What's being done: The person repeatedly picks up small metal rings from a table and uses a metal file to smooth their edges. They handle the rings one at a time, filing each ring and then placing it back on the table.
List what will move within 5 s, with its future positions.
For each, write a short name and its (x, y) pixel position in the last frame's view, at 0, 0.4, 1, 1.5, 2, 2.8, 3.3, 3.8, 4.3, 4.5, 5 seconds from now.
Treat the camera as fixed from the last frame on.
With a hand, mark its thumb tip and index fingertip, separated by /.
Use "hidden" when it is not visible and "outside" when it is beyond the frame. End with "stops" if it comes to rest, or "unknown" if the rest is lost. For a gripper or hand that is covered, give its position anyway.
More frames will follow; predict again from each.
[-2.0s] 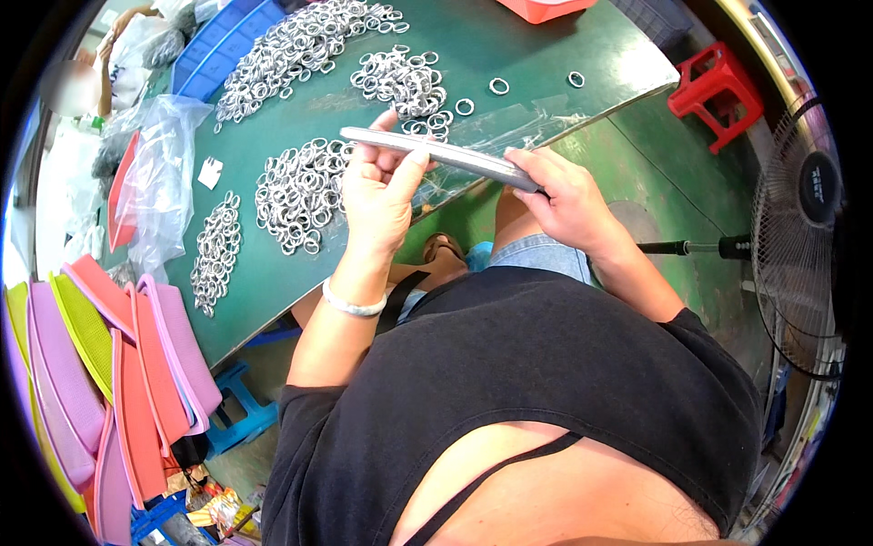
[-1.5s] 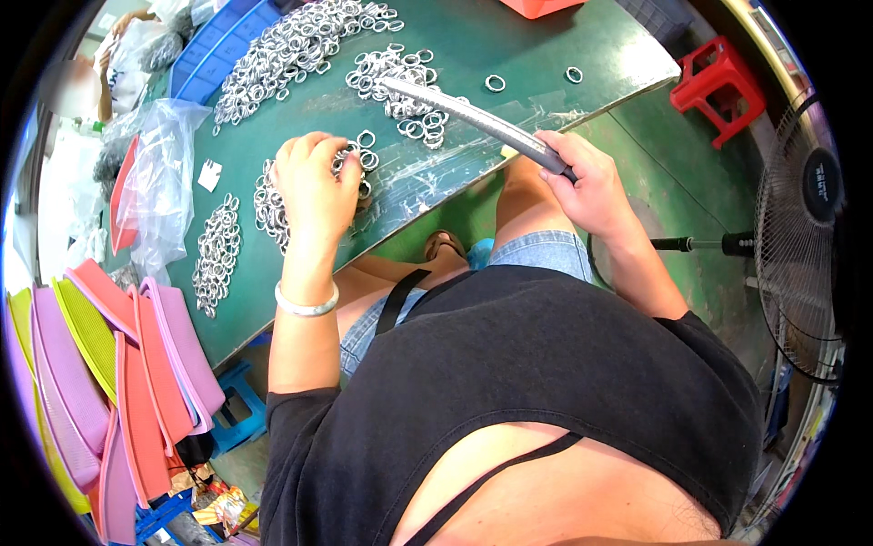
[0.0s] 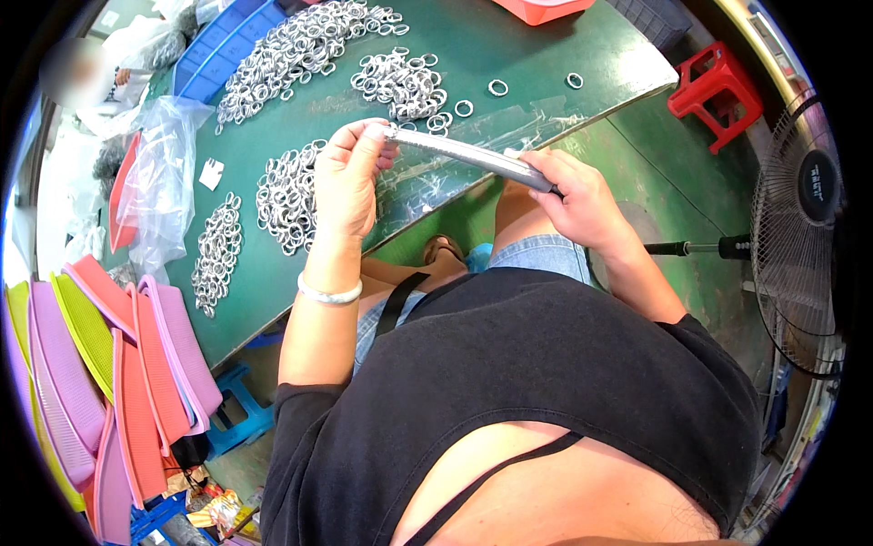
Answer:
tapered metal rod with black handle: (471, 154) (455, 163) (428, 173) (468, 159) (495, 142) (438, 166) (424, 174) (439, 175) (474, 131) (493, 120) (503, 128)
small silver ring: (390, 132) (415, 150) (410, 171) (355, 156) hidden hidden hidden hidden hidden hidden hidden
small silver ring: hidden hidden hidden hidden (406, 116) (408, 160) (394, 170) (288, 173) hidden hidden hidden
left hand: (377, 130)/(383, 123) (415, 158)/(382, 104) (406, 177)/(403, 158) (362, 156)/(350, 141) (406, 133)/(401, 124) (406, 168)/(381, 116) (393, 185)/(362, 129) (286, 183)/(263, 155) (255, 189)/(242, 175) (385, 153)/(384, 137) (432, 149)/(430, 140)
right hand: (541, 190)/(527, 156) (527, 205)/(511, 167) (514, 201)/(498, 169) (541, 197)/(525, 165) (557, 190)/(550, 160) (521, 201)/(507, 165) (512, 204)/(497, 169) (515, 209)/(500, 177) (540, 184)/(532, 149) (553, 180)/(548, 146) (560, 183)/(557, 152)

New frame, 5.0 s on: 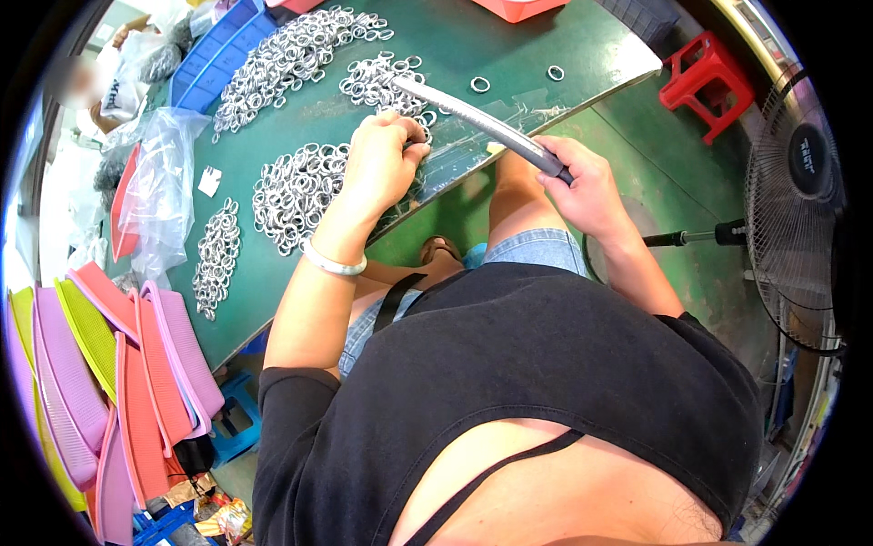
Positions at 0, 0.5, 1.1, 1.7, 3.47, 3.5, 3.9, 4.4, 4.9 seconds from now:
tapered metal rod with black handle: (486, 123) (488, 133) (463, 158) (429, 166) (487, 113) (488, 114) (499, 122) (479, 145) (451, 156)
small silver ring: (423, 138) (396, 125) (399, 140) (405, 163) hidden hidden hidden hidden hidden
small silver ring: hidden hidden hidden hidden hidden hidden (424, 122) (386, 114) (426, 148)
left hand: (418, 148)/(416, 139) (390, 121)/(398, 122) (393, 141)/(383, 112) (403, 177)/(404, 151) (278, 174)/(266, 157) (307, 165)/(297, 147) (422, 133)/(411, 122) (383, 119)/(384, 114) (427, 157)/(410, 115)
right hand: (545, 174)/(540, 143) (546, 182)/(540, 151) (530, 196)/(521, 165) (516, 194)/(497, 163) (543, 170)/(537, 137) (543, 171)/(536, 138) (553, 177)/(549, 147) (547, 190)/(537, 160) (524, 195)/(511, 164)

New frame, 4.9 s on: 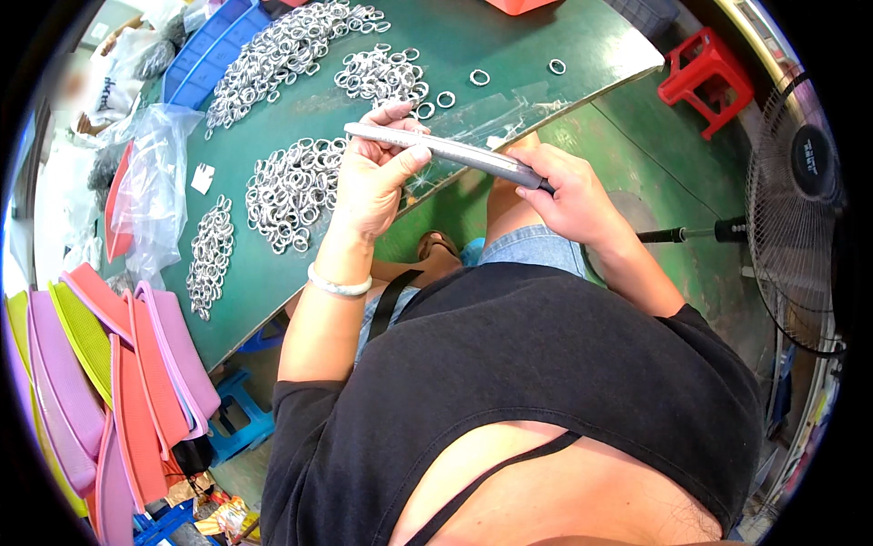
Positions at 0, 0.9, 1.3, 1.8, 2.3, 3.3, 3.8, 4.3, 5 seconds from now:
tapered metal rod with black handle: (450, 150) (433, 160) (426, 167) (485, 134) (491, 125) (483, 142) (452, 141) (444, 141) (421, 157)
small silver ring: (424, 142) (409, 156) (404, 164) (250, 172) hidden hidden hidden hidden hidden
small silver ring: hidden (407, 120) (407, 120) (407, 120) (407, 120) (395, 112) (430, 132) (423, 134) (398, 149)
left hand: (426, 151)/(408, 108) (410, 168)/(399, 139) (401, 172)/(393, 148) (259, 171)/(246, 167) (219, 207)/(205, 207) (397, 112)/(382, 92) (427, 139)/(376, 107) (420, 146)/(383, 110) (394, 153)/(364, 119)
right hand: (525, 191)/(512, 159) (515, 193)/(502, 162) (514, 198)/(498, 167) (553, 182)/(542, 149) (552, 175)/(545, 145) (551, 184)/(540, 155) (527, 180)/(517, 149) (520, 180)/(508, 145) (507, 199)/(492, 163)

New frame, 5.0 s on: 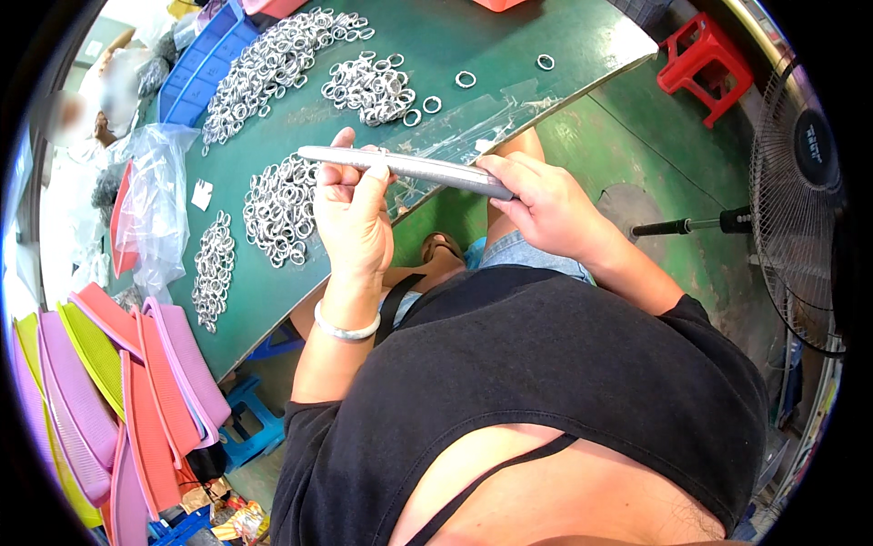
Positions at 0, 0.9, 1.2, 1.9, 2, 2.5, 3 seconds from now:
tapered metal rod with black handle: (408, 167) (421, 185) (466, 168) (503, 135) (500, 139) (459, 156) (432, 163)
small silver ring: (383, 161) (383, 176) (336, 170) hidden hidden hidden hidden
small silver ring: (412, 117) (412, 117) (412, 117) (410, 128) (393, 124) (366, 124) (325, 147)
left hand: (379, 165)/(349, 133) (368, 175)/(366, 157) (338, 178)/(335, 160) (406, 137)/(403, 135) (397, 130)/(396, 129) (373, 128)/(369, 113) (320, 150)/(352, 140)
right hand: (499, 204)/(480, 169) (510, 223)/(490, 190) (537, 209)/(520, 179) (555, 193)/(547, 167) (556, 195)/(546, 169) (533, 202)/(520, 169) (517, 204)/(499, 172)

